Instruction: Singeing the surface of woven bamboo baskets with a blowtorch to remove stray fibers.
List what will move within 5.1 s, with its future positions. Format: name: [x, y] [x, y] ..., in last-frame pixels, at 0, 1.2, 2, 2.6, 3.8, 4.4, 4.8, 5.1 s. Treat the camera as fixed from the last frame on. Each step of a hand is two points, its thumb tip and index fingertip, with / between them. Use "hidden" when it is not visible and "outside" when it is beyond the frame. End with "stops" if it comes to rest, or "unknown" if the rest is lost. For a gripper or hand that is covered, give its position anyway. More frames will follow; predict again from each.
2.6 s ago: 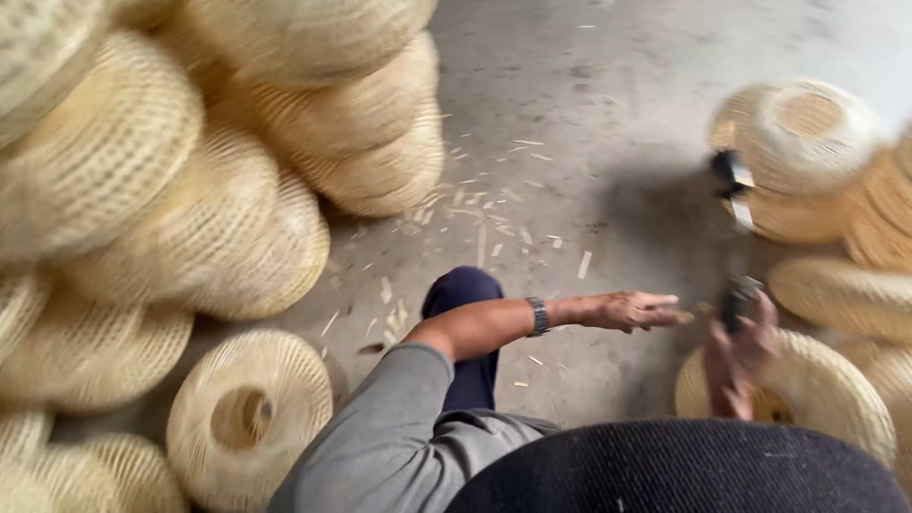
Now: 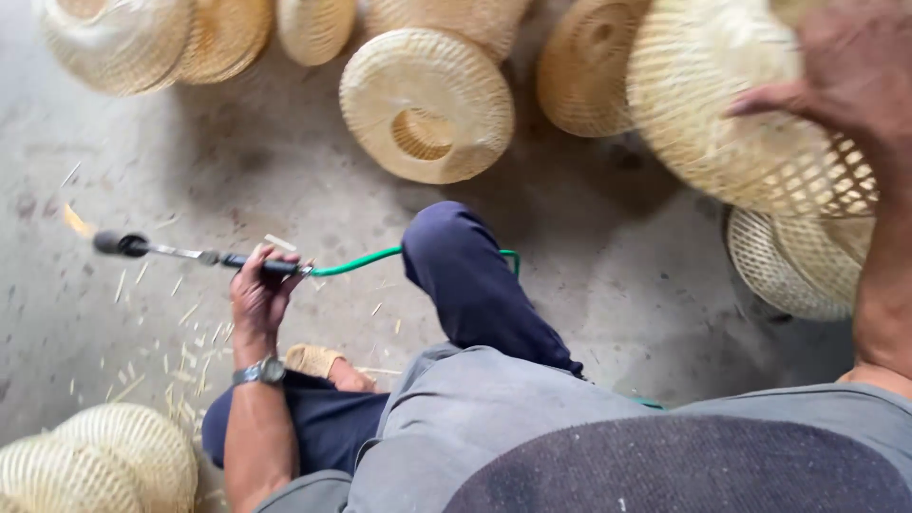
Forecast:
blowtorch with green hose: [207, 256] [213, 272] [206, 277] [221, 283] [250, 262] [245, 239] [279, 177] [252, 182]
small round woven bamboo basket: [755, 93] [325, 271] stops
wide round woven bamboo basket: hidden [840, 3] outside [720, 10] [256, 202] [258, 211] stops
left hand: [259, 255]/[269, 250] [272, 262]/[284, 261] [248, 267]/[261, 262] [276, 271]/[283, 270] [294, 254]/[314, 257] [298, 233]/[317, 224] [367, 250]/[367, 230] [392, 261]/[371, 251]
right hand: [730, 114]/[781, 35] [581, 109]/[605, 64] [911, 175]/outside [681, 38]/outside [306, 228]/[302, 209] [314, 275]/[273, 242] [329, 196]/[322, 174] [300, 188]/[294, 166]

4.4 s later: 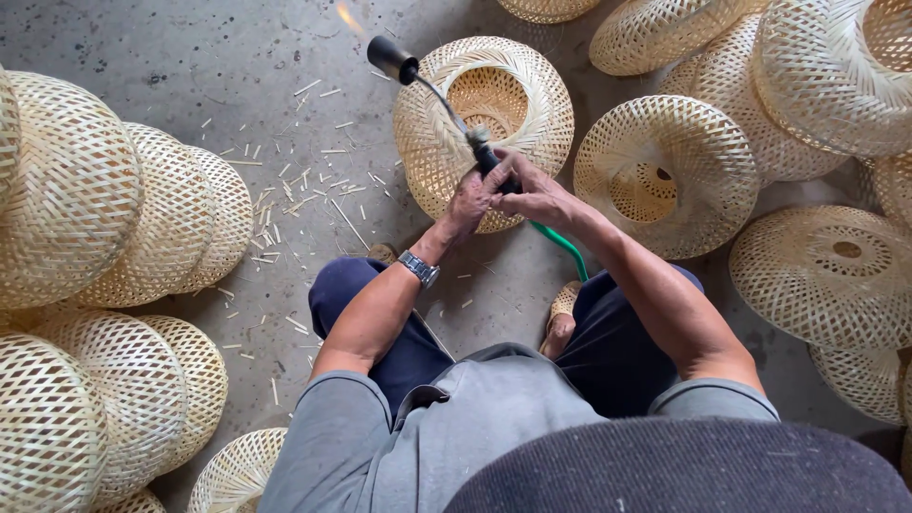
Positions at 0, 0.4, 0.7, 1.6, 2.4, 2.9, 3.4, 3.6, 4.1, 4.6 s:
blowtorch with green hose: [467, 134] [531, 112] [517, 99] [525, 26] [613, 4] [649, 29] [668, 62] [673, 94] [683, 170] [672, 175]
wide round woven bamboo basket: [483, 121] [483, 121] [478, 125] [482, 129] [486, 121] [490, 119] [493, 116] [493, 116] [501, 118] [509, 116]
left hand: [505, 164]/[515, 170] [535, 221]/[534, 205] [532, 244]/[516, 222] [521, 239]/[507, 212] [513, 234]/[498, 205] [507, 232]/[494, 203] [504, 231]/[493, 202] [506, 233]/[497, 199] [491, 208]/[482, 171] [471, 171]/[456, 131]
right hand: [501, 206]/[488, 155] [553, 159]/[561, 138] [546, 135]/[558, 115] [557, 53]/[552, 27] [643, 24]/[651, 3] [673, 53]/[680, 35] [690, 95]/[696, 76] [698, 130]/[704, 101] [707, 203]/[713, 173] [696, 213]/[698, 178]

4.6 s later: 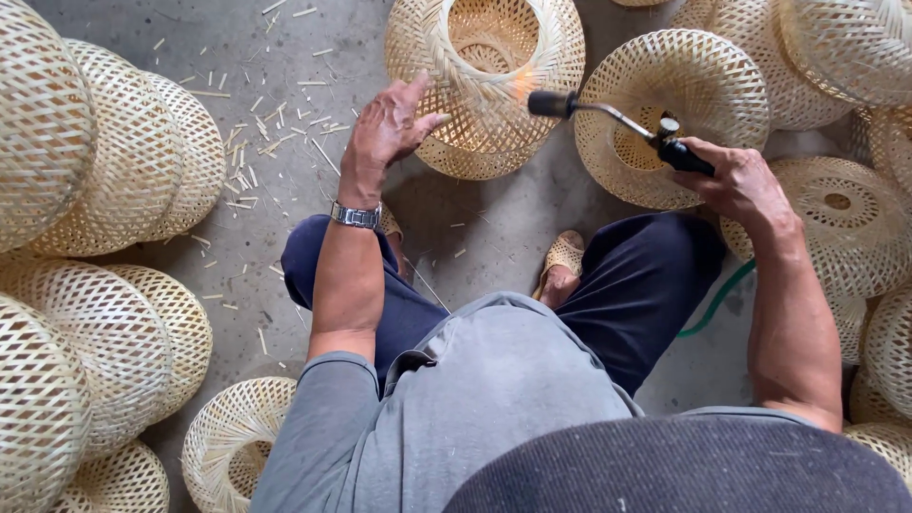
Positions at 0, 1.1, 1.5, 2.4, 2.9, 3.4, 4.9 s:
blowtorch with green hose: [653, 137] [657, 144] [604, 145] [521, 127] [468, 75] [494, 17] [535, 37]
wide round woven bamboo basket: [484, 60] [477, 65] [473, 64] [464, 73] [464, 76] [465, 72] [433, 2]
left hand: [441, 122]/[424, 75] [427, 112]/[404, 66] [423, 110]/[396, 64] [392, 94]/[371, 65] [380, 91]/[359, 61] [424, 116]/[403, 89] [479, 99]/[472, 75]
right hand: [673, 180]/[679, 142] [681, 190]/[682, 151] [638, 180]/[635, 138] [568, 153]/[560, 114] [516, 91]/[508, 66] [533, 44]/[538, 9] [580, 79]/[572, 25]

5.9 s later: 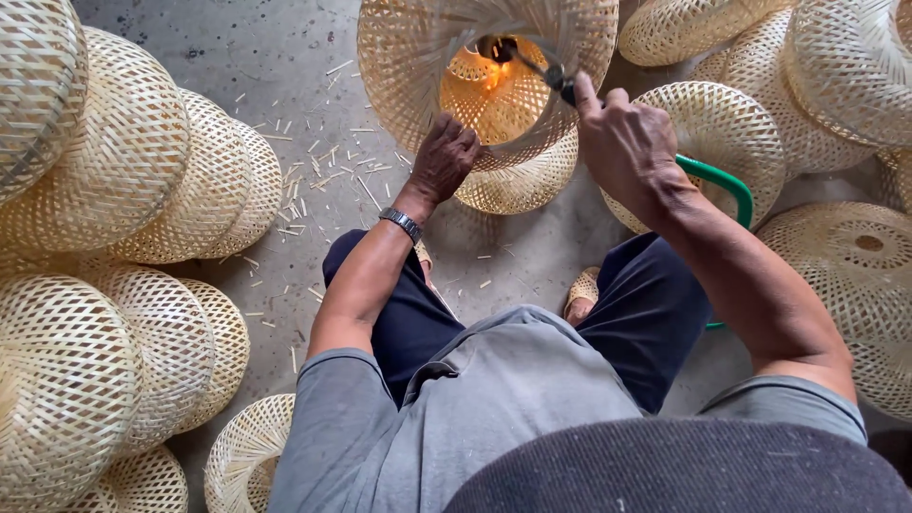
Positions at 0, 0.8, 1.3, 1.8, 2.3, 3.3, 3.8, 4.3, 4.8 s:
blowtorch with green hose: [549, 76] [553, 100] [554, 106] [550, 105] [535, 111] [522, 113] [512, 105] [494, 81] [491, 88]
wide round woven bamboo basket: [487, 60] [503, 44] [527, 53] [496, 65] [486, 85] [453, 123] [420, 113] [415, 68] [431, 36]
left hand: [473, 150]/[471, 144] [474, 170]/[478, 153] [476, 177]/[478, 163] [482, 181]/[480, 162] [487, 183]/[479, 169] [495, 174]/[497, 156] [498, 166]/[490, 158] [457, 159]/[448, 150] [422, 140]/[415, 129]
right hand: [603, 123]/[585, 75] [596, 137]/[581, 89] [583, 151]/[580, 109] [573, 153]/[578, 106] [557, 156]/[561, 113] [555, 155]/[553, 115] [560, 131]/[544, 100] [533, 81]/[538, 80] [546, 98]/[547, 99]

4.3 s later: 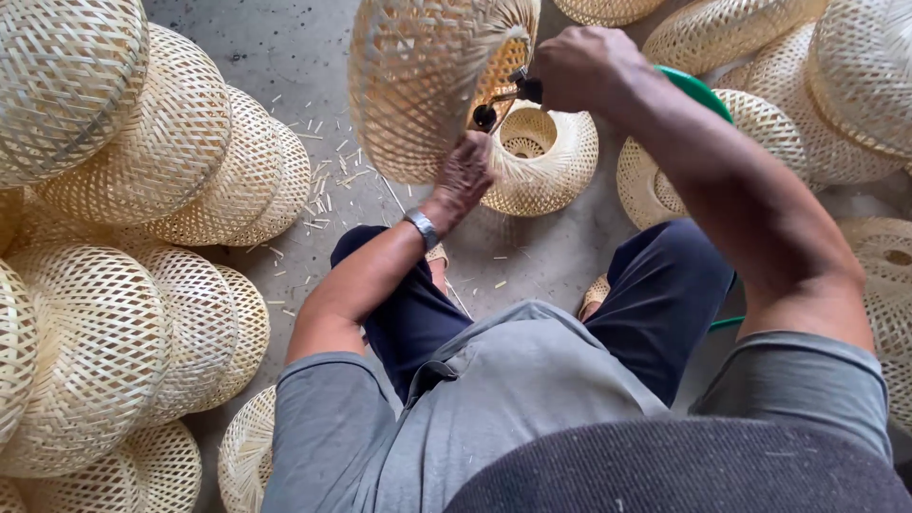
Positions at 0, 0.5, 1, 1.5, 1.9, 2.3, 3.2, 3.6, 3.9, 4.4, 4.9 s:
blowtorch with green hose: [519, 90] [516, 97] [537, 92] [545, 120] [547, 117] [571, 106] [548, 105] [553, 148] [551, 105] [544, 160] [643, 129]
wide round woven bamboo basket: [442, 78] [459, 48] [466, 50] [481, 52] [536, 76] [528, 82] [495, 123] [462, 97] [459, 102] [492, 86] [462, 57]
left hand: [478, 167]/[469, 158] [445, 146]/[439, 136] [459, 150]/[460, 138] [461, 158]/[462, 141] [461, 171]/[468, 159] [462, 170]/[467, 161] [513, 201]/[526, 173] [514, 180]/[514, 171] [511, 186]/[506, 178] [507, 182]/[513, 165] [470, 168]/[481, 141]
right hand: [556, 91]/[561, 90] [569, 107]/[570, 108] [584, 120]/[574, 94] [595, 122]/[586, 113] [583, 155]/[575, 114] [597, 146]/[595, 106] [599, 149]/[577, 110] [597, 161]/[591, 147] [592, 148]/[583, 119] [581, 185]/[567, 156] [670, 190]/[676, 156]

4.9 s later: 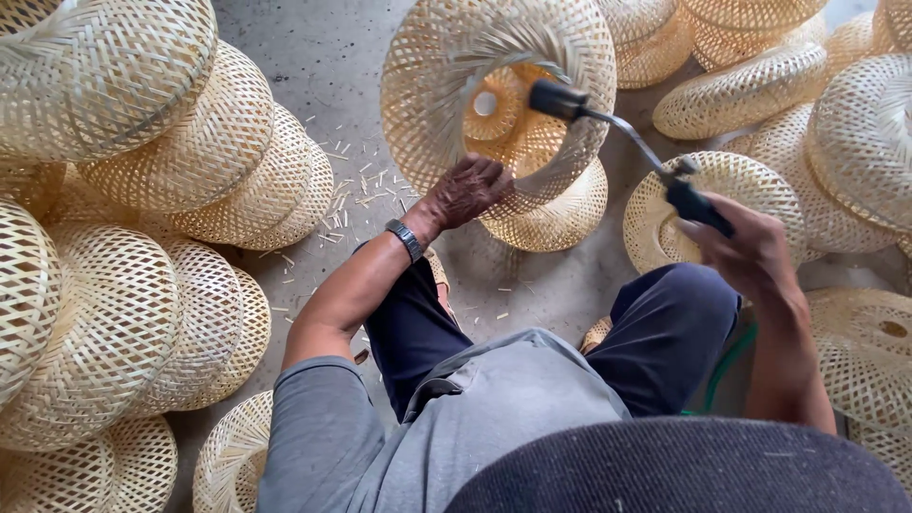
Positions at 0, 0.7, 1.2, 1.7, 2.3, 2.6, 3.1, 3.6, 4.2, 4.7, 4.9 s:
blowtorch with green hose: [661, 170] [673, 223] [638, 208] [634, 202] [634, 213] [628, 215] [619, 229] [629, 229] [626, 229] [624, 221] [633, 215]
wide round woven bamboo basket: [497, 93] [417, 40] [412, 90] [411, 86] [417, 85] [410, 94] [415, 68] [412, 47] [414, 76] stops
left hand: [494, 193]/[507, 169] [428, 92]/[409, 60] [370, 68]/[391, 55] [362, 89]/[378, 70] [361, 83]/[383, 60] [357, 87]/[374, 73] [340, 72]/[371, 50] [315, 56]/[379, 40] [348, 69]/[380, 47] [363, 93]/[384, 70] [353, 86]/[387, 56]
right hand: [685, 228]/[691, 197] [688, 264]/[696, 241] [647, 256]/[659, 236] [640, 250]/[652, 235] [640, 259]/[651, 238] [638, 262]/[645, 245] [637, 267]/[648, 248] [646, 268]/[653, 248] [641, 271]/[648, 249] [639, 267]/[646, 242] [643, 264]/[652, 238]

